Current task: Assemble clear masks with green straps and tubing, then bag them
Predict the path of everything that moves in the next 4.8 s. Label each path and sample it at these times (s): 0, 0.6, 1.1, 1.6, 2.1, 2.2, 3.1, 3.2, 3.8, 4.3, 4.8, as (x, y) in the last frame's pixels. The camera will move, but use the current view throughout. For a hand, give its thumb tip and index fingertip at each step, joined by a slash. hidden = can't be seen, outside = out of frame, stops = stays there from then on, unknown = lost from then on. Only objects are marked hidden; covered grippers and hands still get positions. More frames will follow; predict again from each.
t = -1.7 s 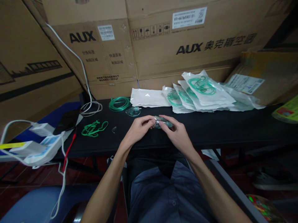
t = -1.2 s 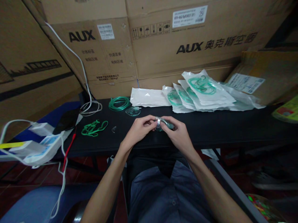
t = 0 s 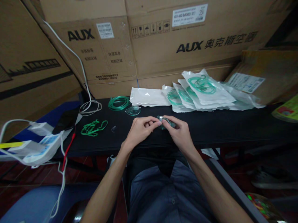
clear oxygen mask: (166, 123) (166, 122) (164, 124) (163, 125) (163, 125) (163, 125) (161, 128) (161, 128) (157, 130) (157, 131) (152, 123)
small metal nose clip: (160, 119) (161, 121) (158, 123) (156, 122) (156, 123) (156, 123) (155, 126) (155, 126) (130, 128) (114, 129) hidden
left hand: (161, 123)/(160, 124) (162, 124)/(160, 125) (160, 129)/(163, 118) (157, 128)/(160, 117) (156, 128)/(159, 119) (156, 129)/(159, 119) (156, 130)/(158, 124) (156, 130)/(158, 124) (122, 133)/(120, 129) (116, 133)/(117, 123) (128, 112)/(129, 108)
right hand: (163, 121)/(160, 119) (163, 120)/(160, 119) (162, 120)/(159, 118) (160, 122)/(158, 120) (160, 121)/(157, 122) (160, 121)/(157, 122) (159, 120)/(159, 130) (159, 120)/(159, 130) (156, 122)/(156, 131) (156, 123)/(157, 133) (152, 118)/(150, 122)

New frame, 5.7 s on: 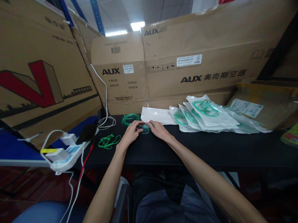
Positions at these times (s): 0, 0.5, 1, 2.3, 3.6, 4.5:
white and clear pouch: (210, 112) (210, 112) (210, 112) (210, 112) (205, 93) (158, 101)
coiled green tubing: (205, 109) (205, 109) (205, 109) (205, 109) hidden (156, 103)
clear mask with green strap: (205, 107) (205, 107) (205, 107) (205, 107) hidden (155, 102)
left hand: (142, 130)/(145, 124) (142, 130)/(145, 125) (142, 130)/(145, 124) (146, 130)/(146, 124) (151, 121)/(152, 122) (159, 108)/(156, 105)
right hand: (145, 127)/(145, 124) (146, 128)/(147, 124) (147, 128)/(146, 125) (146, 128)/(145, 125) (198, 96)/(200, 92) (178, 108)/(175, 109)

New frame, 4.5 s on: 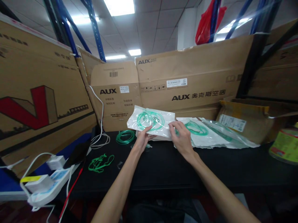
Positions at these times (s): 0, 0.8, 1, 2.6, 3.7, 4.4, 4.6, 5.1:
white and clear pouch: (151, 121) (152, 125) (152, 126) (159, 133) (146, 130) (154, 132) stops
coiled green tubing: (150, 121) (151, 123) (152, 125) (162, 135) (183, 126) (185, 125) (184, 125) (182, 126)
clear mask with green strap: (150, 120) (152, 122) (153, 123) (164, 135) (193, 120) (196, 119) (196, 118) (194, 118)
left hand: (153, 127)/(151, 122) (151, 128)/(149, 127) (152, 129)/(150, 128) (147, 126)/(149, 131) (138, 129)/(139, 131) (150, 128)/(147, 134) (148, 128)/(146, 125) (165, 136)/(163, 133)
right hand: (170, 127)/(168, 127) (170, 127)/(170, 129) (168, 128)/(167, 131) (166, 131)/(164, 134) (193, 121)/(195, 128) (197, 120)/(197, 126) (197, 120)/(198, 128) (194, 118)/(195, 128)

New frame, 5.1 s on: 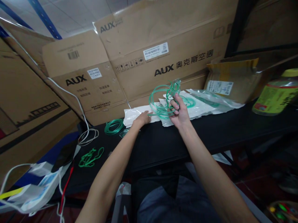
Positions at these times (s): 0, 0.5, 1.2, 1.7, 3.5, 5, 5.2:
coiled green tubing: (162, 103) (158, 103) (158, 148) (159, 150) (162, 150) (162, 150) (158, 149)
clear mask with green strap: (174, 91) (168, 92) (156, 132) (154, 138) (153, 139) hidden (144, 138)
left hand: (153, 117)/(152, 114) (153, 113)/(151, 111) (145, 140)/(146, 135) (146, 139)/(150, 135) (141, 146)/(143, 140) (152, 135)/(150, 132) (152, 138)/(151, 134)
right hand: (173, 91)/(176, 102) (169, 95)/(173, 104) (157, 135)/(164, 139) (160, 141)/(156, 134) unknown

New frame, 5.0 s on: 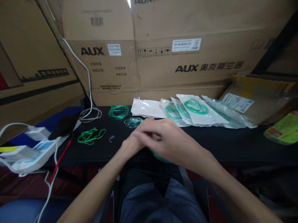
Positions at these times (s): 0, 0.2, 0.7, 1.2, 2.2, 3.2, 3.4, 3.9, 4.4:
coiled green tubing: (162, 157) (164, 145) (161, 146) (160, 147) (158, 148) (158, 146) (158, 145) (160, 145) (163, 149)
clear mask with green strap: hidden (156, 130) (156, 132) (156, 132) (123, 140) (125, 143) stops
left hand: (161, 130)/(160, 126) (161, 132)/(161, 128) (161, 134)/(162, 135) (159, 133)/(160, 133) (128, 135)/(129, 133) (147, 133)/(145, 135) (151, 130)/(149, 132) (159, 135)/(160, 133) (161, 133)/(161, 130)
right hand: (152, 128)/(150, 131) (166, 131)/(164, 130) (161, 137)/(159, 138) (163, 134)/(158, 138) (164, 135)/(161, 133) (166, 135)/(163, 136) (167, 135)/(163, 134) (165, 135)/(160, 131) (163, 132)/(159, 128)

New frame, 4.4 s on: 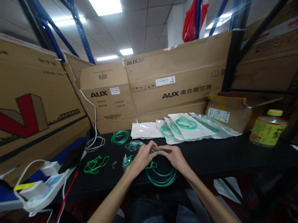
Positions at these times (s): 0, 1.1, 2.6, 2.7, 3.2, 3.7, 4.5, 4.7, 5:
coiled green tubing: (161, 168) (167, 162) (171, 166) (172, 165) (145, 122) (120, 136) stops
clear mask with green strap: (127, 163) (127, 163) (127, 163) (127, 163) (127, 163) (127, 163) (132, 163) (138, 159) (153, 155)
left hand: (158, 152)/(158, 150) (146, 152)/(144, 158) (168, 150)/(170, 146) (168, 148)/(170, 145) (137, 119)/(137, 118) (115, 134)/(112, 132) (134, 159)/(129, 158) (140, 161)/(137, 156) (153, 158)/(153, 148)
right hand: (159, 151)/(156, 149) (166, 145)/(162, 142) (165, 147)/(166, 142) (167, 143)/(166, 141) (185, 137)/(175, 142) (182, 139)/(173, 145) (160, 156)/(157, 162) (152, 158)/(148, 155) (152, 156)/(150, 149)

